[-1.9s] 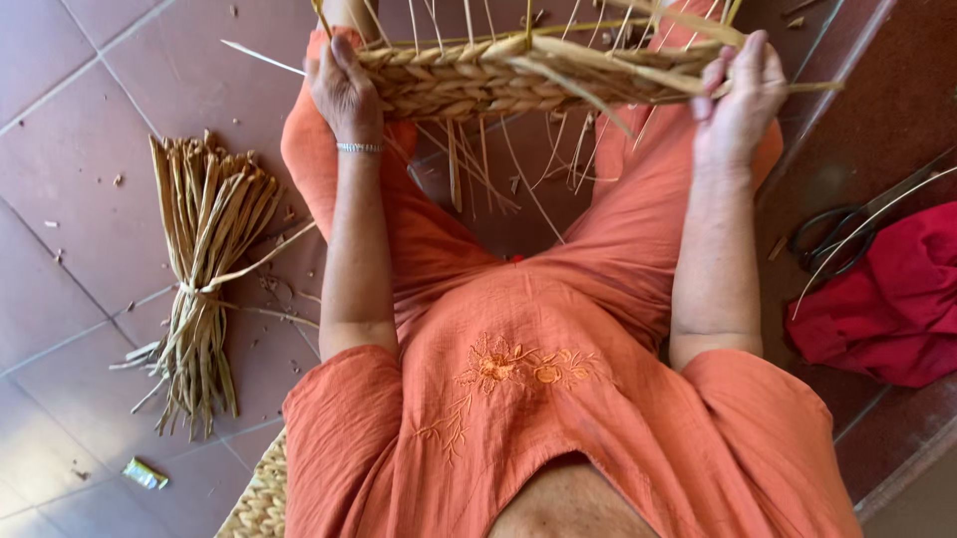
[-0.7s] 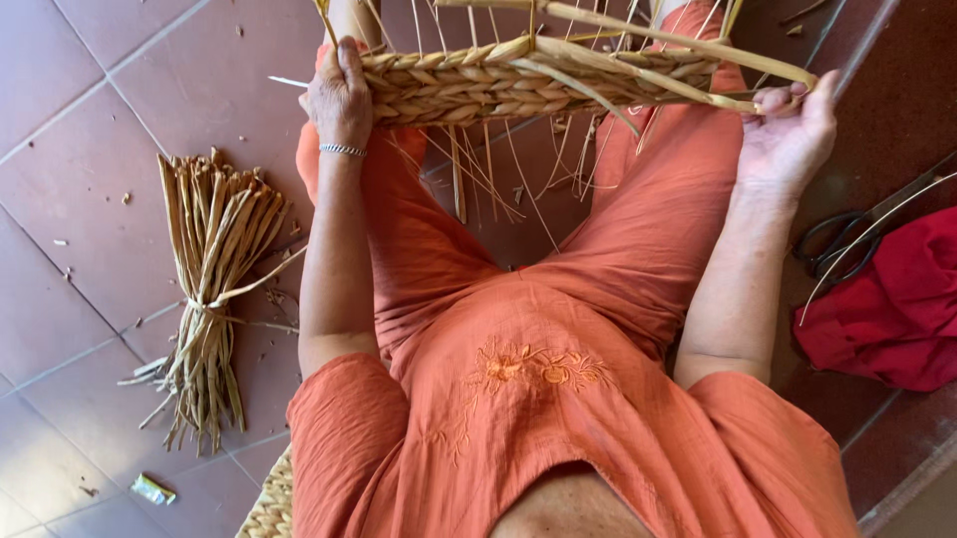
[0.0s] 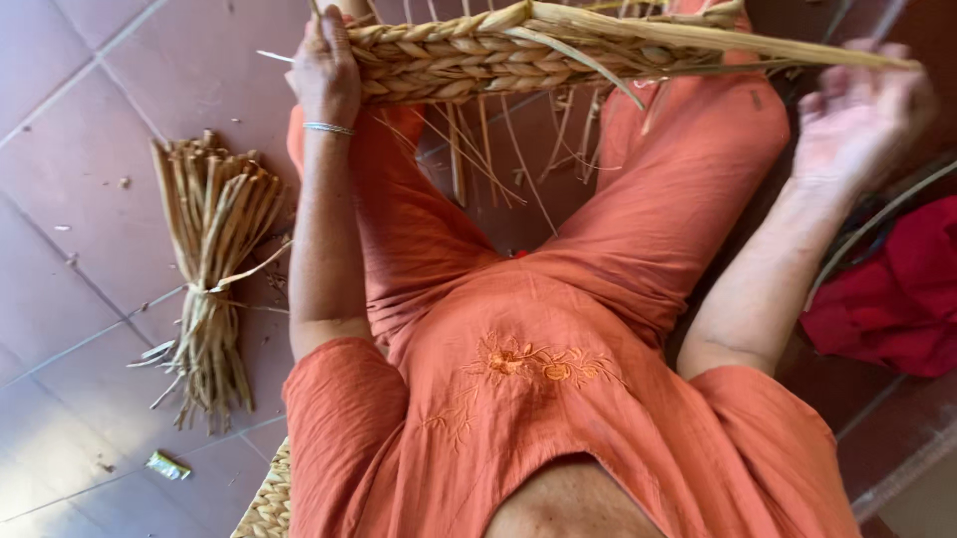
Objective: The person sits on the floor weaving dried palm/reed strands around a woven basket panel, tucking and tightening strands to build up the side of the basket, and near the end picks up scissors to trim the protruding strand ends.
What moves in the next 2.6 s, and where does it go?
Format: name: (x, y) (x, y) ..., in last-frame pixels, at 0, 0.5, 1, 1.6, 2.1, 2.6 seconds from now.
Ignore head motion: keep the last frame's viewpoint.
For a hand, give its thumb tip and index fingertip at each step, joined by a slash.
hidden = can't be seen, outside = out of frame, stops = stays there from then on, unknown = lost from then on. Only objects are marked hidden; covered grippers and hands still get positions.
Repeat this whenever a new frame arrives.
woven basket panel on wire frame: (531, 57) (528, 41) (523, 42) (515, 41) (512, 39) (525, 40)
left hand: (329, 12)/(344, 19) (476, 12)/outside outside (561, 14)/outside (573, 15)/outside outside
right hand: (926, 73)/(891, 58) (585, 44)/(603, 27) (586, 14)/(600, 18) outside unknown

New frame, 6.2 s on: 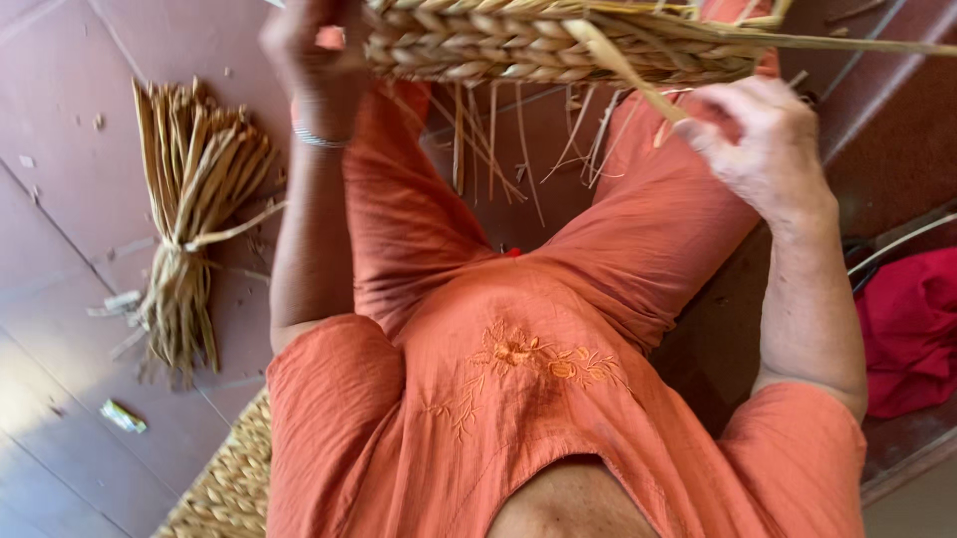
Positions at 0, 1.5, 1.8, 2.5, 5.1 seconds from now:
woven basket panel on wire frame: (553, 42) (465, 31) (465, 31) (576, 56) (554, 51)
long dried reed strand: hidden (187, 145) (506, 136) hidden hidden
left hand: outside/(364, 1) (283, 100)/(259, 92) (469, 133)/(447, 102) (609, 12)/(604, 5) (677, 17)/(656, 18)
right hand: (681, 130)/(702, 101) (412, 91)/(410, 53) (741, 76)/(722, 60) (858, 90)/(853, 90) unknown

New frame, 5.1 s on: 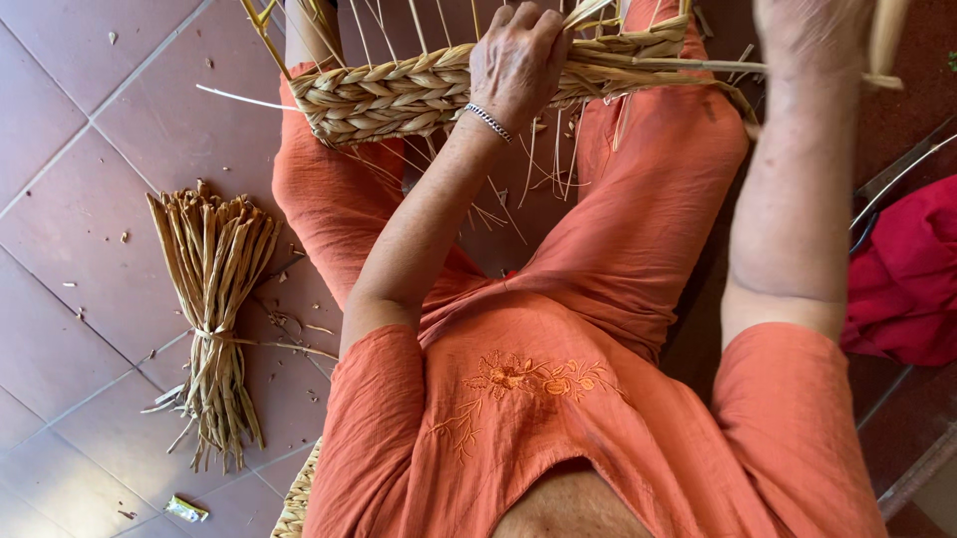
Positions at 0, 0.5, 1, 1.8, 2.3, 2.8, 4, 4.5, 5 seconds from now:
woven basket panel on wire frame: (481, 81) (488, 80) (501, 82) (482, 85) (486, 82) (481, 82) (482, 80) (485, 83) (488, 86)
long dried reed strand: hidden (633, 15) (786, 21) (791, 101) (811, 101) (885, 142) (859, 154) (762, 119) (803, 158)
left hand: (569, 27)/(554, 33) (529, 19)/(534, 0) (540, 37)/(531, 41) (530, 6)/(531, 15) (539, 55)/(558, 13) (594, 66)/(579, 20) outside/(553, 6) (553, 4)/(557, 4) (567, 20)/(563, 19)

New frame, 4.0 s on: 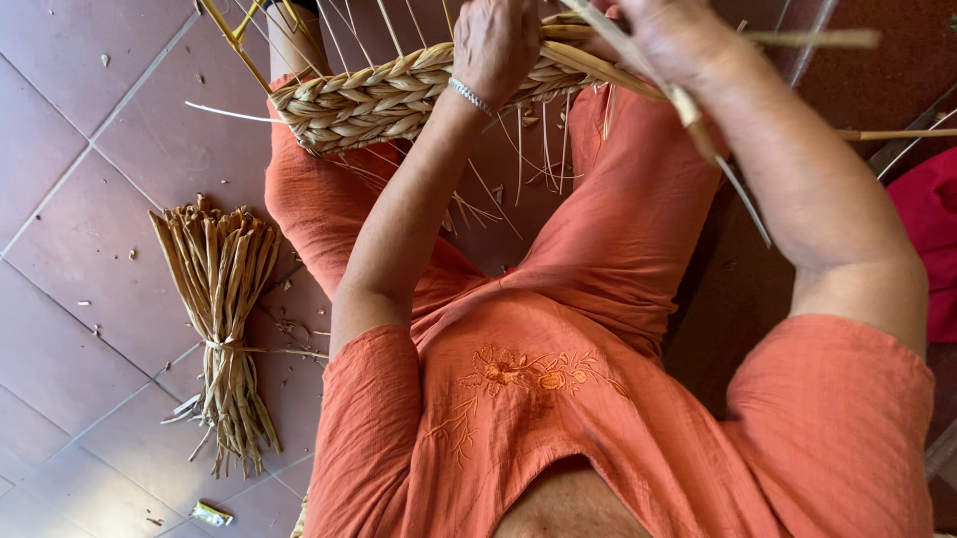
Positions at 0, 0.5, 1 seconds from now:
long dried reed strand: (852, 134) (750, 105) (794, 142)
left hand: outside/(532, 3) (531, 1)/(535, 1) (545, 17)/(542, 16)
right hand: (610, 12)/(610, 19) (811, 47)/(820, 44) (627, 37)/(635, 9)

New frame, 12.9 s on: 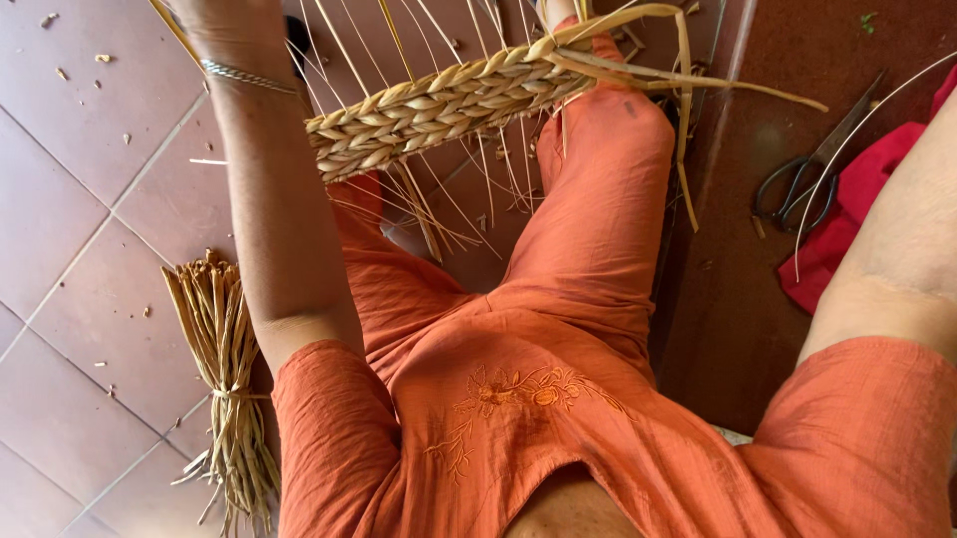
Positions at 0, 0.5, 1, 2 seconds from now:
woven basket panel on wire frame: hidden (428, 113) (417, 123) (412, 125)
black-handled scissors: (815, 164) (815, 164) (815, 164) (795, 191)

